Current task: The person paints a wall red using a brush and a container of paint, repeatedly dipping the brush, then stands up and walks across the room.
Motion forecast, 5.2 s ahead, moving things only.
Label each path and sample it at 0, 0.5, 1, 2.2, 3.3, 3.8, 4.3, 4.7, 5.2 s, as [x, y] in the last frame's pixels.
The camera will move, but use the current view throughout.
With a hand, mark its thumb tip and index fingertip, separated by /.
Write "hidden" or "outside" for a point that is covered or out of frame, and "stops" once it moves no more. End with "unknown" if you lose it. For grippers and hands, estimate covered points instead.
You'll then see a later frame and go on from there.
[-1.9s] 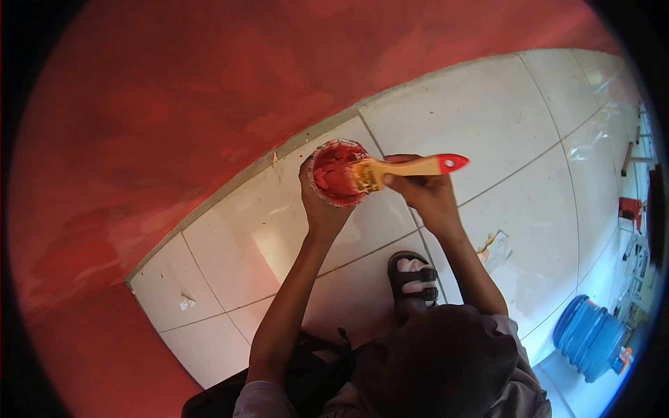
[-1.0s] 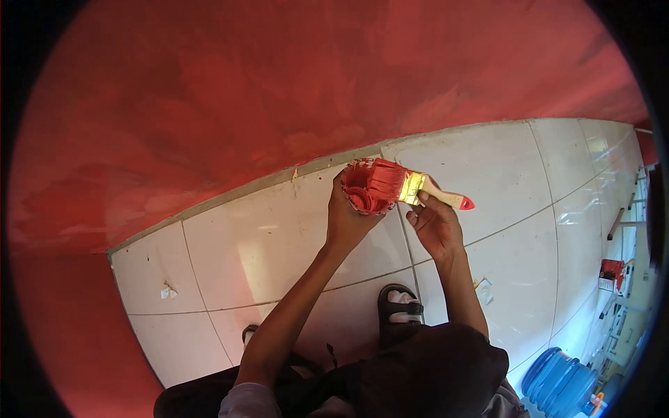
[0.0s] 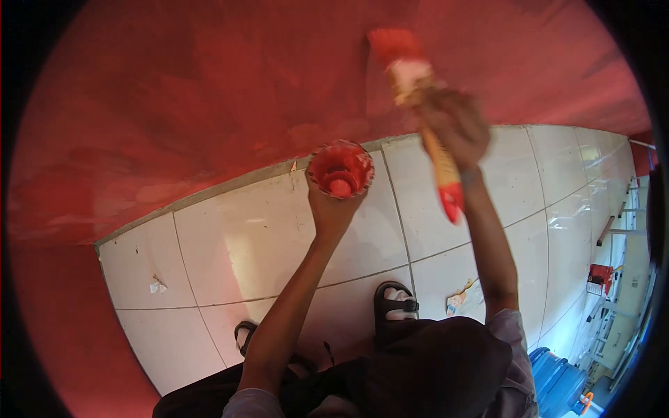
cut plastic bottle cup of red paint: [341, 170] [305, 172] [291, 169] [301, 171] [327, 168] [337, 167] [337, 169] [340, 172] [342, 172]
wooden paintbrush with red tip: [421, 104] [398, 105] [379, 110] [391, 119] [437, 109] [481, 95] [473, 97] [437, 117] [431, 123]
left hand: [366, 181]/[330, 153] [332, 177]/[296, 159] [324, 173]/[281, 154] [334, 175]/[285, 155] [358, 176]/[324, 152] [368, 177]/[333, 151] [363, 178]/[339, 156] stops
right hand: [412, 115]/[409, 99] [391, 113]/[376, 93] [366, 107]/[351, 84] [393, 128]/[379, 113] [437, 117]/[430, 104] [469, 92]/[469, 79] [457, 98]/[459, 83] [435, 119]/[429, 102] [432, 126]/[425, 109]

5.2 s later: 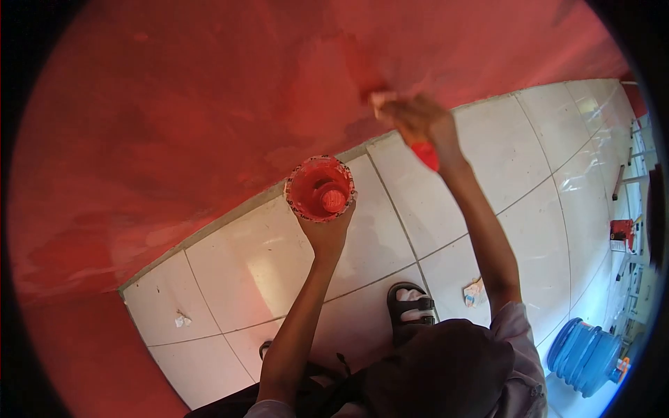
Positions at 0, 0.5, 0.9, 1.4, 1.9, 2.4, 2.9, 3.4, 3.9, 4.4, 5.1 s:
cut plastic bottle cup of red paint: [320, 189] [320, 188] [315, 184] [285, 186] [276, 188] [248, 201] [233, 215] [230, 220] [226, 221] [273, 222] [355, 188]
wooden paintbrush with red tip: [396, 119] [389, 132] [381, 158] [370, 161] [357, 134] [301, 144] [288, 158] [261, 150] [253, 157] [391, 168] [487, 196]
left hand: [348, 191]/[317, 173] [349, 189]/[320, 173] [349, 189]/[308, 168] [320, 186]/[280, 173] [307, 184]/[274, 176] [277, 191]/[246, 191] [264, 205]/[220, 205] [260, 212]/[221, 210] [250, 212]/[223, 211] [304, 218]/[246, 209] [387, 201]/[345, 169]
right hand: [398, 122]/[385, 107] [392, 138]/[376, 126] [383, 164]/[368, 155] [373, 165]/[360, 158] [360, 143]/[346, 133] [310, 149]/[281, 141] [288, 156]/[262, 154] [262, 146]/[231, 146] [253, 164]/[223, 155] [377, 175]/[388, 152] [505, 197]/[492, 189]

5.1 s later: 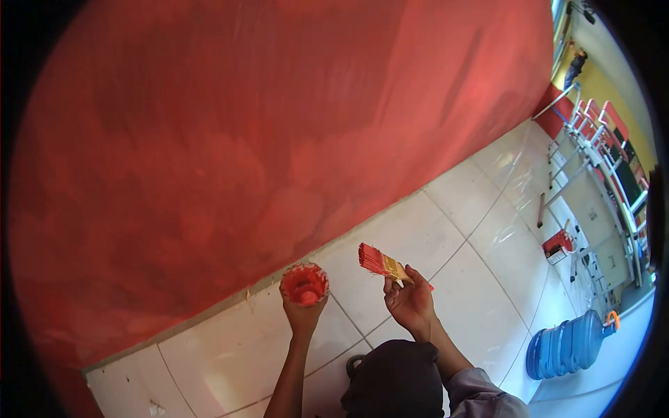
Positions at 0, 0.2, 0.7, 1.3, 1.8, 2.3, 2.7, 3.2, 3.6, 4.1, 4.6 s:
cut plastic bottle cup of red paint: [305, 285] [298, 282] [298, 272] [333, 264] [360, 271] [326, 248] [257, 265] hidden hidden hidden hidden
wooden paintbrush with red tip: [396, 271] [400, 257] [358, 283] [421, 263] [449, 259] [447, 288] [401, 315] [417, 388] [617, 328] hidden hidden
left hand: [329, 291]/[297, 273] [320, 290]/[291, 271] [319, 279]/[300, 260] [352, 281]/[326, 249] [369, 295]/[353, 252] [342, 278]/[308, 219] [316, 301]/[293, 197] unknown
right hand: [409, 268]/[399, 266] [422, 254]/[404, 246] [384, 268]/[369, 265] [444, 251]/[431, 248] [469, 253]/[457, 249] [465, 295]/[463, 283] [389, 342]/[387, 333] [384, 376]/[391, 361] unknown

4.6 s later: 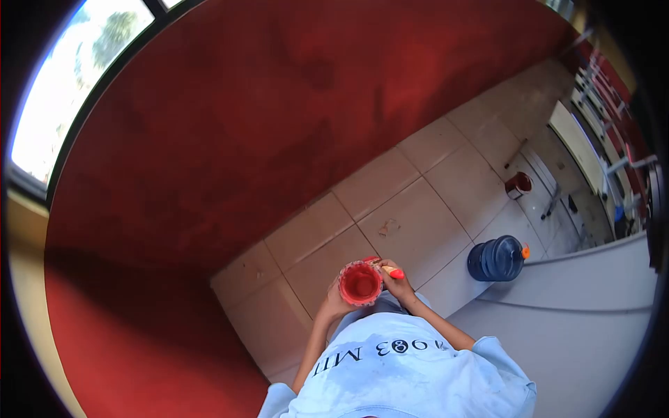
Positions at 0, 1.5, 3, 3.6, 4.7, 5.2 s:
cut plastic bottle cup of red paint: [361, 284] [399, 287] [349, 296] [350, 321] [328, 405] [334, 389]
wooden paintbrush with red tip: [387, 269] [419, 270] [345, 307] [332, 338] [321, 391] [326, 375]
left hand: [375, 305]/[364, 271] [413, 301]/[388, 282] outside [343, 415]/[339, 411] [345, 406]/[315, 409] [357, 393]/[325, 392]
right hand: [378, 267]/[377, 269] [404, 272]/[396, 274] [354, 299]/[345, 294] [354, 328]/[343, 325] [330, 379]/[322, 374] [338, 367]/[331, 360]

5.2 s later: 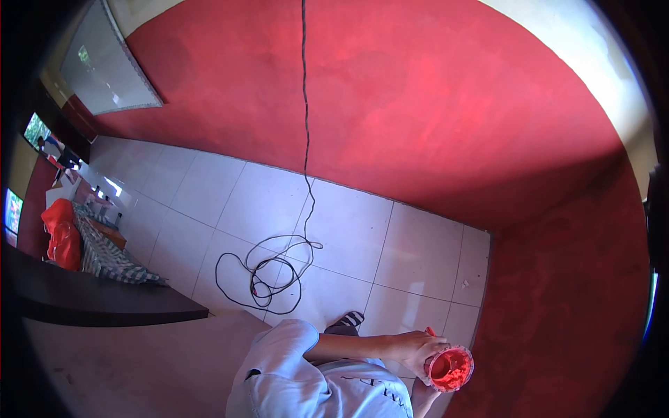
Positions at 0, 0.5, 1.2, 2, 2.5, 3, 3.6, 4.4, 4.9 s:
cut plastic bottle cup of red paint: [451, 369] [457, 404] outside outside outside outside outside outside outside
wooden paintbrush with red tip: [432, 335] [444, 369] outside outside outside outside outside outside outside
left hand: [422, 381]/[448, 350] [429, 416]/[453, 391] outside outside outside outside outside outside outside
right hand: [443, 367]/[444, 355] [443, 401]/[447, 387] outside outside outside outside outside outside outside

